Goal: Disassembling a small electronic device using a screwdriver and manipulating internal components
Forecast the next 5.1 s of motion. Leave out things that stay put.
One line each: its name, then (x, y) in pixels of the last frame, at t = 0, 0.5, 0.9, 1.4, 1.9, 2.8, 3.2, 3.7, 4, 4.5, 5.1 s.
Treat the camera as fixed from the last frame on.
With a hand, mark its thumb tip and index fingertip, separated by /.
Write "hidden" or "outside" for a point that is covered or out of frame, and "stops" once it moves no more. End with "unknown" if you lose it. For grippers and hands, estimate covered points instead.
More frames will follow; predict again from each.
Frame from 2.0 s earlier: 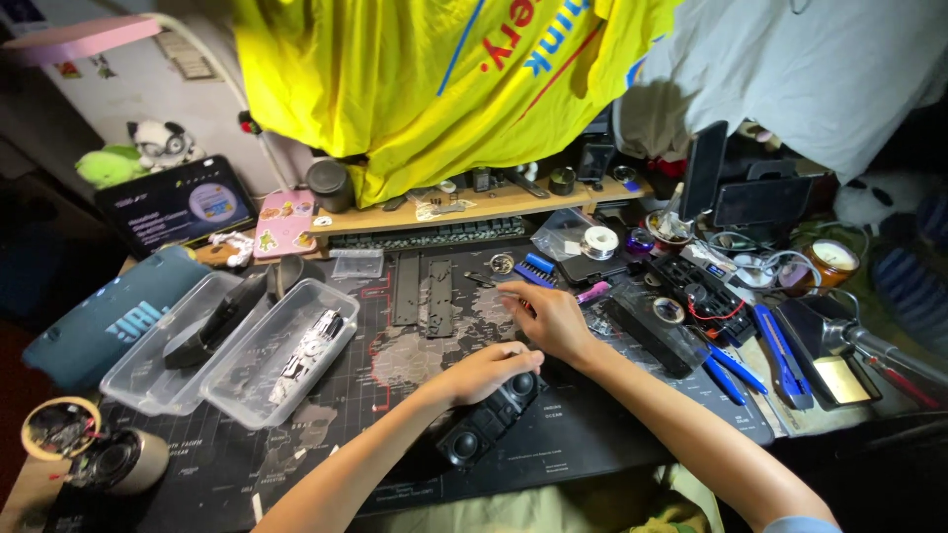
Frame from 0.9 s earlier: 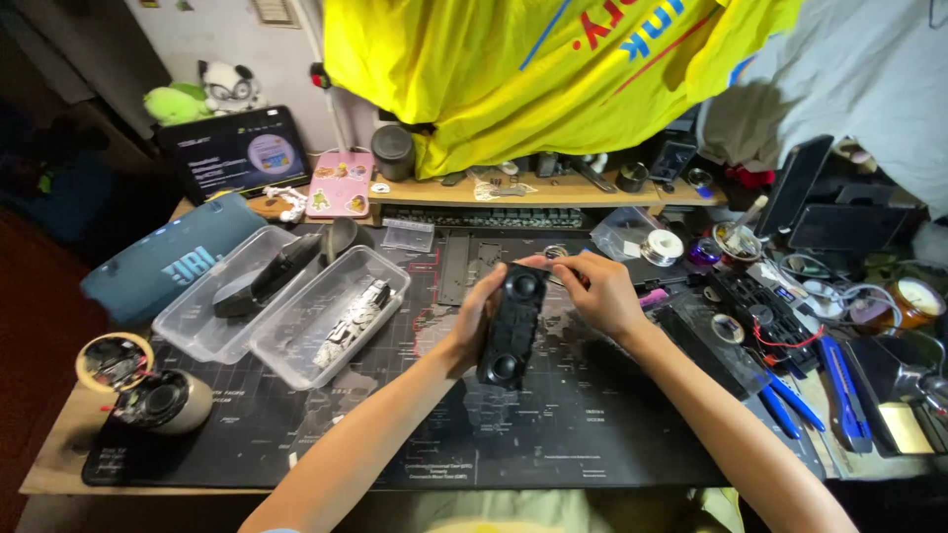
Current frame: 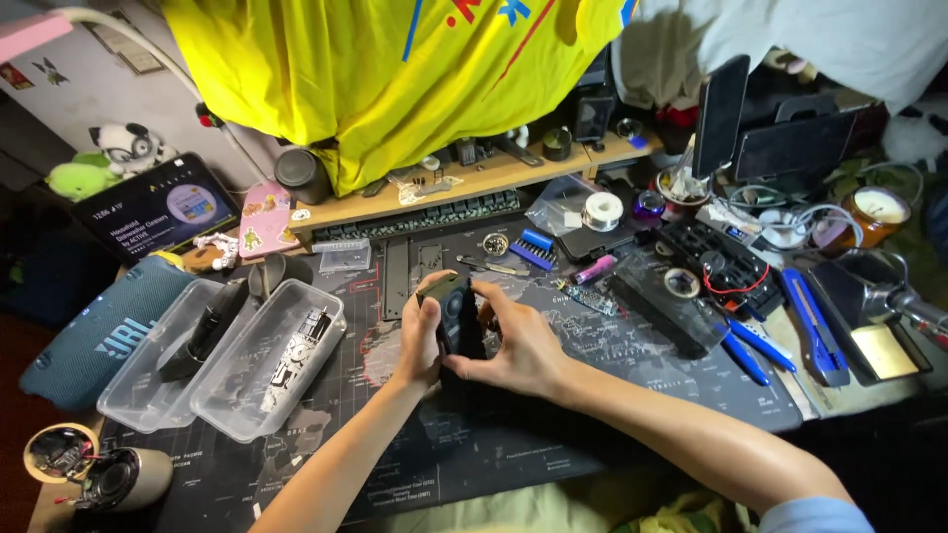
black rectangular speaker module: (458, 326) (460, 322) (458, 326) (456, 329) (497, 286) (493, 294) (486, 301) (465, 291) (457, 319) (461, 337) (455, 333)
black and orange precision screwdriver: (504, 310) (499, 314) (496, 317) (493, 316) hidden hidden hidden hidden (505, 289) (511, 289) (497, 301)
left hand: (428, 297)/(451, 275) (442, 307)/(456, 273) (431, 298)/(461, 265) (434, 284)/(460, 264) (502, 323)/(477, 263) (487, 322)/(475, 277) (491, 315)/(479, 277) (471, 305)/(470, 273) (430, 286)/(464, 275) (439, 294)/(483, 300) (436, 289)/(464, 299)
right hand: (448, 365)/(467, 286) (452, 357)/(468, 283) (463, 347)/(465, 278) (465, 345)/(465, 276) (512, 289)/(497, 274) (504, 289)/(484, 260) (489, 302)/(479, 271) (480, 327)/(475, 270) (493, 300)/(476, 266) (496, 294)/(480, 264) (492, 307)/(479, 296)

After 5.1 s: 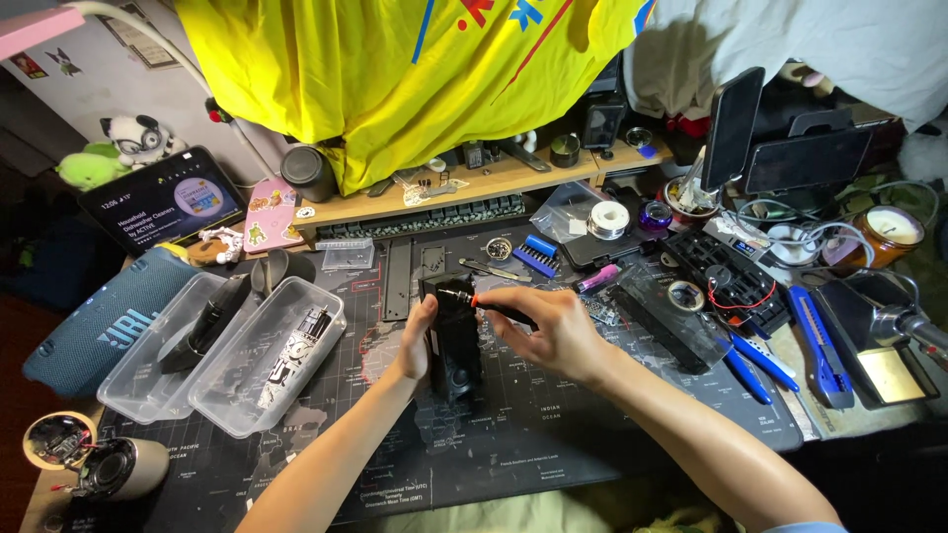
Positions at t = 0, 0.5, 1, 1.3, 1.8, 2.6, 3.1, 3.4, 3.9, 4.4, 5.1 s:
black rectangular speaker module: (453, 336) (447, 331) (429, 298) (427, 298) (422, 296) (425, 295) stops
left hand: (435, 292)/(463, 302) (445, 287)/(447, 302) (454, 329)/(434, 281) (451, 326)/(429, 276) (448, 324)/(427, 276) (449, 320)/(426, 272) (451, 321)/(432, 272) (452, 321)/(434, 272) (453, 314)/(438, 273) stops
right hand: (490, 313)/(476, 301) (489, 312)/(479, 300) (491, 318)/(490, 342) (486, 325)/(479, 336) (487, 323)/(473, 320) (486, 322)/(474, 312) (491, 321)/(481, 312) (492, 323)/(484, 311) (492, 297)/(483, 343) (483, 307)/(486, 339) (483, 316)/(476, 313)

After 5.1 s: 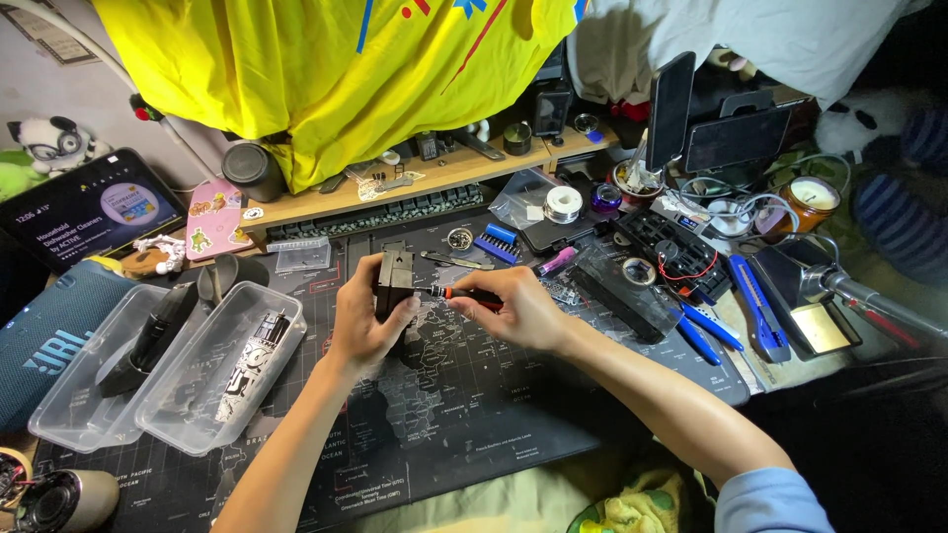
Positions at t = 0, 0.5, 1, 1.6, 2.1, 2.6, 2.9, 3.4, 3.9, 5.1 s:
black rectangular speaker module: (394, 284) (394, 282) (395, 282) (396, 282) (391, 299) (389, 299) (388, 304) (388, 303) (413, 328) (455, 359)
black and orange precision screwdriver: (461, 295) (463, 294) (462, 294) (463, 294) (462, 308) (460, 310) (458, 315) (457, 315) (476, 279) (484, 264)
left hand: (418, 300)/(399, 264) (418, 297)/(399, 261) (417, 299)/(398, 261) (421, 301)/(402, 262) (421, 320)/(393, 269) (417, 320)/(388, 270) (415, 326)/(390, 271) (411, 328)/(387, 272) (437, 305)/(424, 264) (464, 324)/(492, 326)
right hand: (451, 301)/(444, 299) (451, 303)/(444, 288) (450, 301)/(447, 297) (450, 289)/(456, 301) (454, 298)/(468, 319) (445, 321)/(454, 312) (447, 309)/(451, 320) (443, 326)/(448, 315) (472, 282)/(466, 279) (479, 264)/(476, 227)

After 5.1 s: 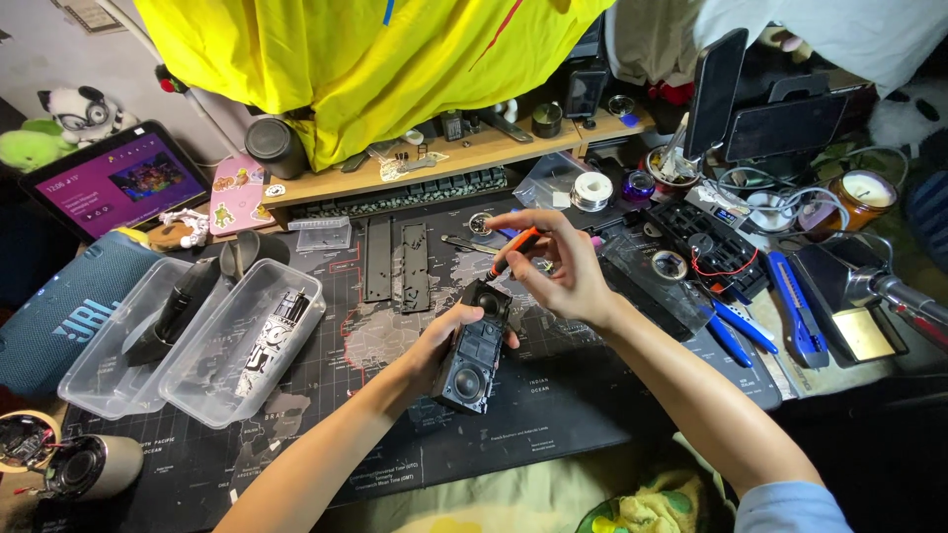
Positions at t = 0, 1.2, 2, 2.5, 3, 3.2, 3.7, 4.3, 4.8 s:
left hand: (485, 313)/(512, 316) (484, 312)/(507, 312) (484, 312)/(503, 298) (485, 314)/(498, 296) (485, 312)/(497, 294) stops
right hand: (505, 253)/(504, 214) (523, 240)/(504, 222) (519, 244)/(501, 226) (523, 241)/(510, 227) (519, 236)/(506, 222) (522, 235)/(506, 223) (522, 236)/(505, 226) (523, 234)/(506, 225) (532, 240)/(510, 213)

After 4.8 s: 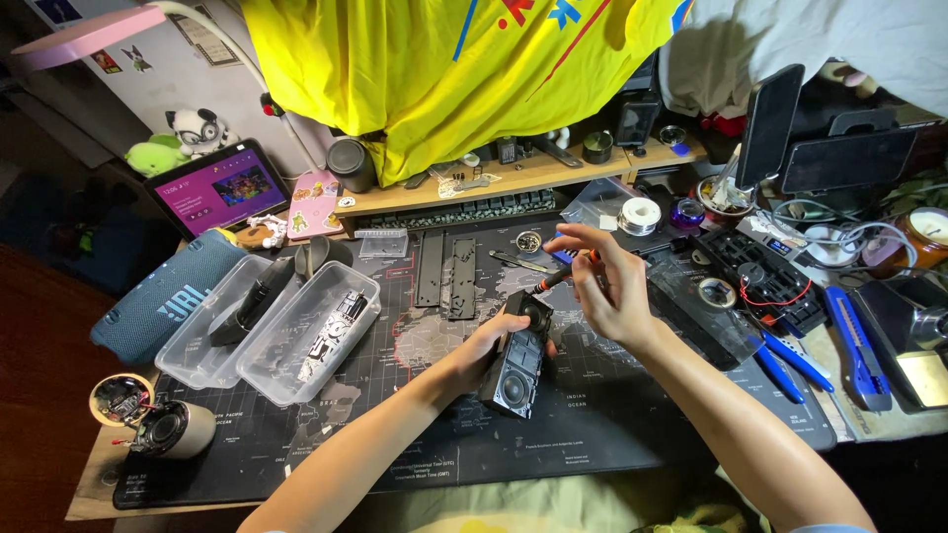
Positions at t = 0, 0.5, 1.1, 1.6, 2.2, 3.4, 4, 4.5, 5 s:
black and orange precision screwdriver: (566, 272) (566, 273) (566, 274) (569, 272) (569, 272) (589, 248) (574, 259) (576, 254) (545, 240)
left hand: (529, 328)/(538, 305) (530, 329)/(540, 304) (530, 326)/(542, 303) (530, 333)/(539, 309) (530, 331)/(541, 307) (524, 321)/(534, 292) (526, 331)/(543, 284) (526, 330)/(545, 287) (520, 320)/(527, 310)
right hand: (579, 256)/(559, 229) (578, 254)/(570, 212) (579, 259)/(567, 214) (582, 256)/(574, 207) (586, 259)/(575, 210) (609, 232)/(600, 204) (591, 239)/(574, 220) (599, 227)/(588, 208) (540, 288)/(523, 281)

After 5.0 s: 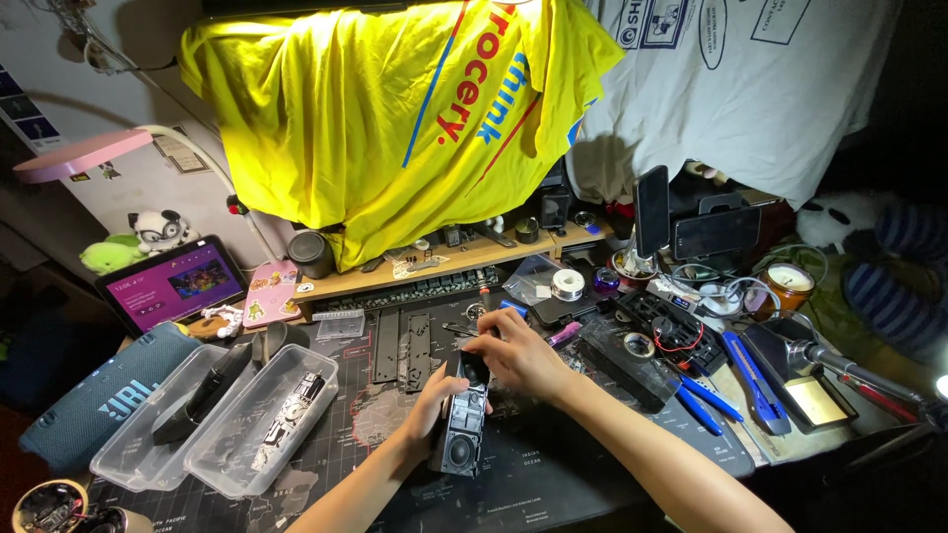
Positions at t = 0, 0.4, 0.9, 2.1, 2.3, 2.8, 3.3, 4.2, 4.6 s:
black rectangular speaker module: (464, 415) (461, 414) (460, 414) (458, 410) (433, 391) (375, 349) (359, 340) (368, 343) (415, 362)
black and orange precision screwdriver: (484, 308) (483, 309) (485, 309) (484, 320) (470, 320) (471, 304) (489, 354) (427, 298) (466, 310)
left hand: (469, 383)/(476, 375) (466, 384)/(475, 380) (465, 386)/(477, 380) (463, 383)/(471, 340) (434, 361)/(430, 323) (363, 320)/(364, 294) (310, 314)/(349, 291) (325, 310)/(352, 287) (387, 327)/(422, 328)
right hand: (484, 351)/(468, 345) (491, 349)/(466, 347) (477, 353)/(470, 345) (474, 352)/(477, 349) (463, 339)/(457, 337) (466, 334)/(462, 334) (489, 395)/(489, 393) (415, 323)/(417, 323) (461, 333)/(455, 319)

